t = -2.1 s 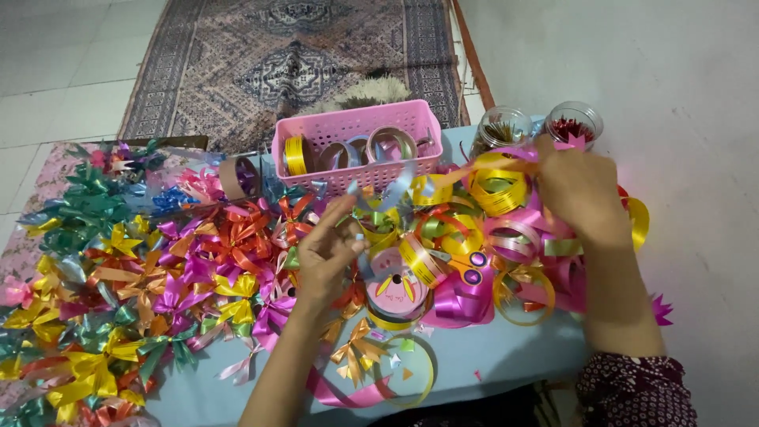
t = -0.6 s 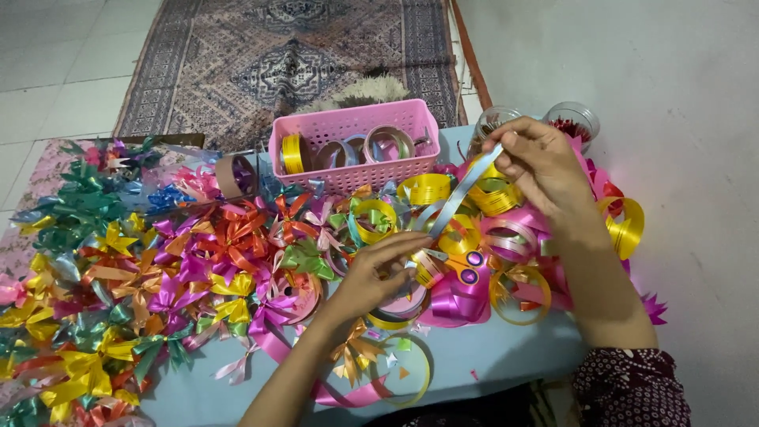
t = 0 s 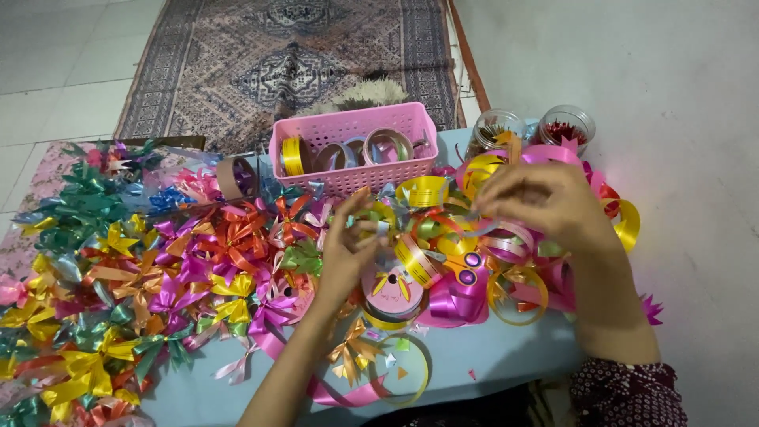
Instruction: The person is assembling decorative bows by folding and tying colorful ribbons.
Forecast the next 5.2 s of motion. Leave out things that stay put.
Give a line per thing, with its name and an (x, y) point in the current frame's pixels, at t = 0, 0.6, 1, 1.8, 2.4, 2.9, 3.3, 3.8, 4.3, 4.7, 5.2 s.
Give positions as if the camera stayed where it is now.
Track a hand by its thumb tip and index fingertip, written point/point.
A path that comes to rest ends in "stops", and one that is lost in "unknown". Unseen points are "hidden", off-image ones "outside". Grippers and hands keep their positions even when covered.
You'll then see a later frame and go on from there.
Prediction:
light blue ribbon strip: (415, 217) (408, 241) (403, 244) (405, 218) (403, 222) (391, 207) (389, 205) (401, 210) stops
orange-handled scissors: (457, 266) (457, 266) (457, 266) (457, 266) (457, 266) (458, 270) (457, 272) (478, 253) (473, 250) stops
left hand: (386, 242)/(369, 191) (421, 210)/(422, 200) (423, 202)/(424, 189) (406, 189)/(392, 166) (416, 189)/(413, 182) (409, 188)/(396, 182) (412, 197)/(385, 185) (422, 215)/(392, 192) (421, 220)/(396, 195) stops
right hand: (492, 212)/(484, 204) (434, 252)/(424, 249) (435, 194)/(427, 170) (425, 186)/(418, 171) (431, 177)/(426, 168) (470, 261)/(458, 252) (468, 281)/(466, 280) (485, 283)/(468, 251) (476, 283)/(452, 249) (477, 278)/(456, 251) (474, 277)/(457, 251)

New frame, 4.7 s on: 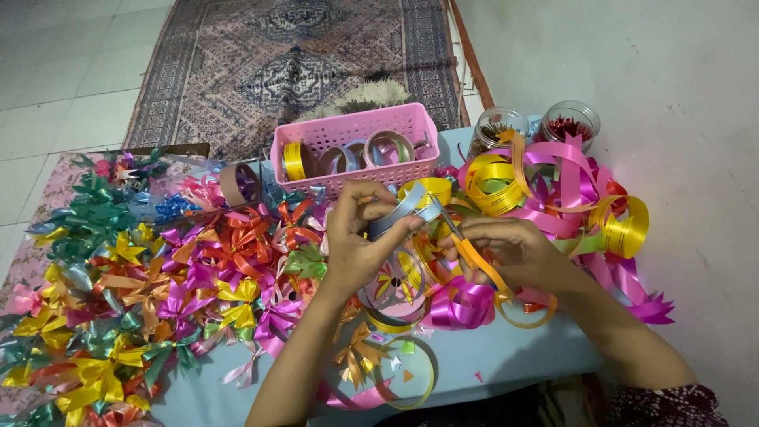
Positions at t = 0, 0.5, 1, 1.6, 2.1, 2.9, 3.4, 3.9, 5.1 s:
light blue ribbon strip: (397, 216) (397, 216) (395, 214) (394, 221) (402, 224) (415, 217) (422, 219) (418, 222) (431, 209)
left hand: (413, 219)/(388, 197) (415, 220)/(388, 197) (415, 217)/(392, 198) (414, 217)/(394, 205) (387, 204)/(412, 201) (423, 212)/(427, 203) (416, 203)/(422, 200) (417, 206)/(415, 199) (433, 223)/(426, 200)
right hand: (472, 277)/(451, 250) (470, 276)/(453, 251) (472, 269)/(475, 247) (433, 214)/(421, 193) (435, 212)/(431, 196) (429, 203)/(426, 178) (431, 197)/(425, 187) (432, 195)/(422, 188) (460, 157)/(456, 153)

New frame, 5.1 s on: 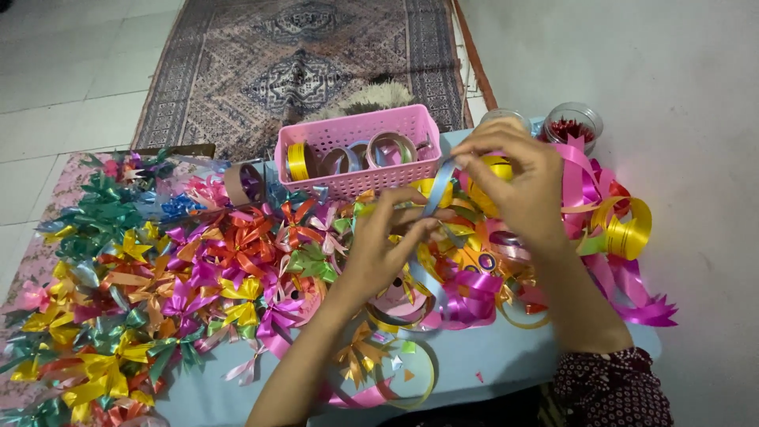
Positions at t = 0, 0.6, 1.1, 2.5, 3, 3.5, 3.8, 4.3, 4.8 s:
light blue ribbon strip: (432, 208) (435, 190) (442, 184) (463, 166) (474, 170) (478, 171) (479, 169) (472, 164) (473, 163)
left hand: (433, 221)/(426, 199) (417, 232)/(428, 221) (403, 233)/(420, 224) (399, 245)/(404, 233) (398, 254)/(411, 242) (398, 257)/(414, 246) (399, 257)/(414, 244) (397, 250)/(411, 236) (393, 255)/(413, 238)
right hand: (461, 156)/(456, 152) (487, 130)/(487, 122) (499, 117)/(498, 113) (547, 88)/(547, 76) (568, 81)/(570, 69) (570, 79)/(576, 64) stops

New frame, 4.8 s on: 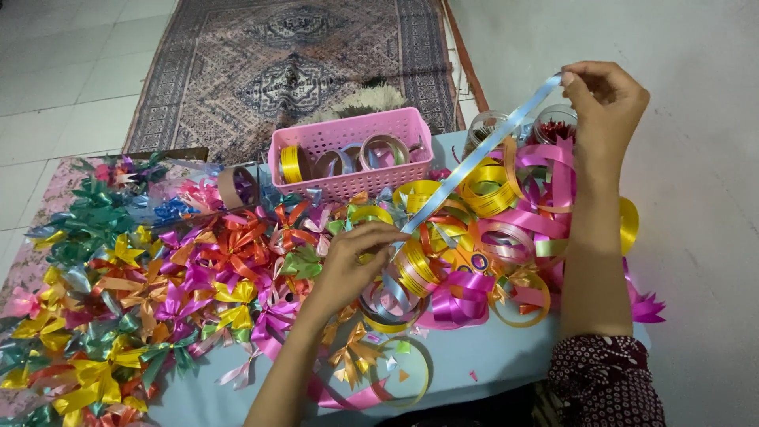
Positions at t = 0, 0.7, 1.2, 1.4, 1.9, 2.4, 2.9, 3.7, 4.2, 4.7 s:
light blue ribbon strip: (468, 164) (389, 199) (390, 226) (387, 225) (386, 228) (389, 228) (392, 230) (398, 231) (399, 228) (406, 229)
orange-handled scissors: (466, 253) (466, 253) (466, 253) (461, 252) (450, 256) (452, 253) (436, 273) (431, 273) (433, 269) (455, 254)
left hand: (389, 255)/(409, 237) (368, 231)/(376, 215) (375, 235)/(381, 216) (374, 233)/(380, 214) (381, 239)/(389, 216) (380, 245)/(390, 221) (387, 256)/(399, 231) (395, 262)/(407, 238) (392, 260)/(405, 234) (398, 265)/(411, 243)
right hand: (565, 78)/(567, 69) (541, 102)/(540, 93) (474, 201)/(464, 197) (477, 259)/(465, 243) (452, 276)/(453, 249) (465, 262)/(457, 226) (456, 295)/(438, 263) (453, 293)/(432, 263) (456, 282)/(433, 261) (464, 262)/(449, 248)

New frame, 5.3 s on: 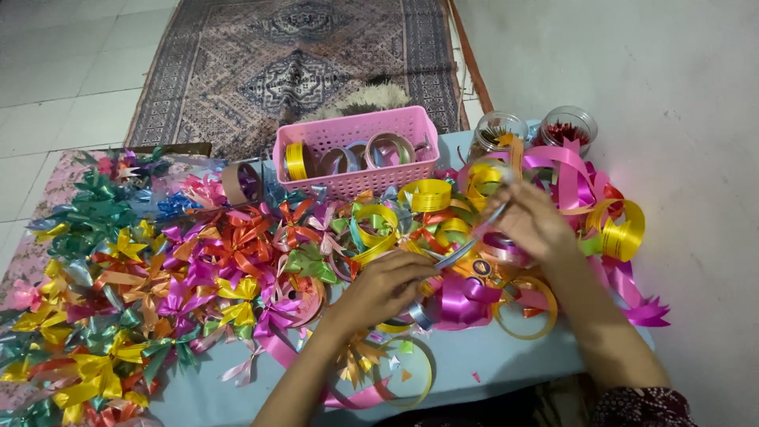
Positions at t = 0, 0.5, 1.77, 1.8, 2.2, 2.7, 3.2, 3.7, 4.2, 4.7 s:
light blue ribbon strip: (466, 246) (505, 222) (407, 204) (407, 204) (417, 187) (424, 178) (405, 207) (397, 229) (419, 213) (393, 223)
left hand: (416, 283)/(437, 273) (408, 281)/(433, 262) (394, 205)/(392, 201) (392, 204)/(390, 201) (409, 206)/(388, 163) (380, 191)/(393, 178) (364, 200)/(379, 195) (384, 211)/(382, 291) (425, 237)/(432, 209) (387, 193)/(408, 188)
right hand: (510, 186)/(506, 185) (560, 164)/(549, 152) (420, 203)/(410, 201) (419, 204)/(408, 205) (430, 186)/(429, 179) (462, 145)/(465, 134) (438, 161)/(436, 171) (421, 216)/(402, 199) (423, 225)/(428, 218) (400, 218)/(399, 213)

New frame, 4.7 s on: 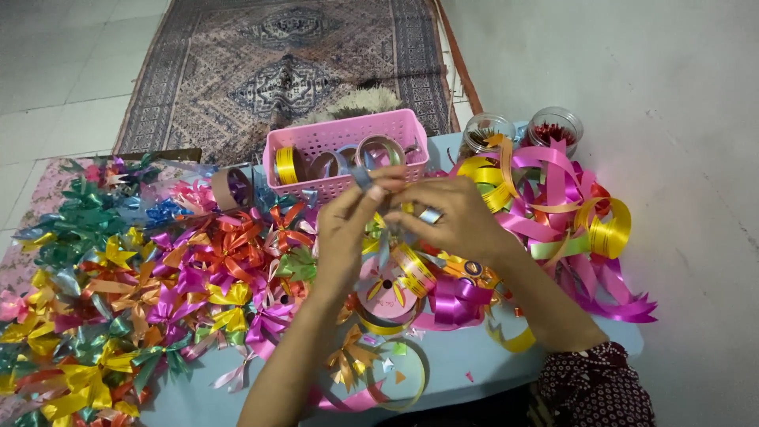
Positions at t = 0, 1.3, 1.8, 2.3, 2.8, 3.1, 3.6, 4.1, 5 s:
light blue ribbon strip: (385, 219) (386, 205) (397, 212) (395, 197) (395, 203) (394, 202) (394, 200) (394, 200) (430, 189)
left hand: (379, 190)/(400, 184) (395, 206)/(387, 232) (390, 205)/(394, 209) (382, 202)/(405, 189) (395, 207)/(392, 233) (397, 209)/(390, 236) (392, 204)/(399, 227) (392, 206)/(399, 224) (402, 235)/(419, 225)
right hand: (392, 215)/(391, 209) (418, 227)/(399, 187) (409, 216)/(405, 211) (400, 205)/(402, 192) (407, 195)/(405, 182) (407, 195)/(403, 183) (405, 196)/(402, 180) (407, 194)/(403, 183) (484, 120)/(486, 114)

